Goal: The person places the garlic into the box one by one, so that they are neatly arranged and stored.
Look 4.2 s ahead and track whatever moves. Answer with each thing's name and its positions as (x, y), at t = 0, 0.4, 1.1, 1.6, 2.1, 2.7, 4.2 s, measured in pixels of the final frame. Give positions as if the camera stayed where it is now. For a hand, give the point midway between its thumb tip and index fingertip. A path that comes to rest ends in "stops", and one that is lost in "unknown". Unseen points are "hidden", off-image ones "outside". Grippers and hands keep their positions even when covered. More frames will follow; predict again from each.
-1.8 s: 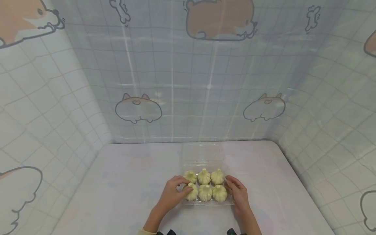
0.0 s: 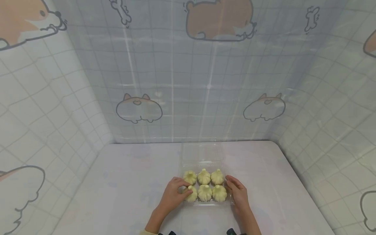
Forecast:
left hand: (187, 191) (187, 191) (185, 189) (176, 171) (171, 155) stops
right hand: (223, 180) (223, 180) (223, 179) (228, 167) (225, 159) (221, 157) (225, 153)

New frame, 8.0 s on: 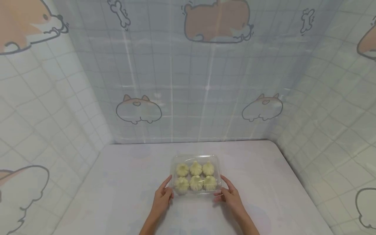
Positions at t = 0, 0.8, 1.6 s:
left hand: (165, 183) (164, 181) (154, 174)
right hand: (217, 184) (217, 183) (226, 174)

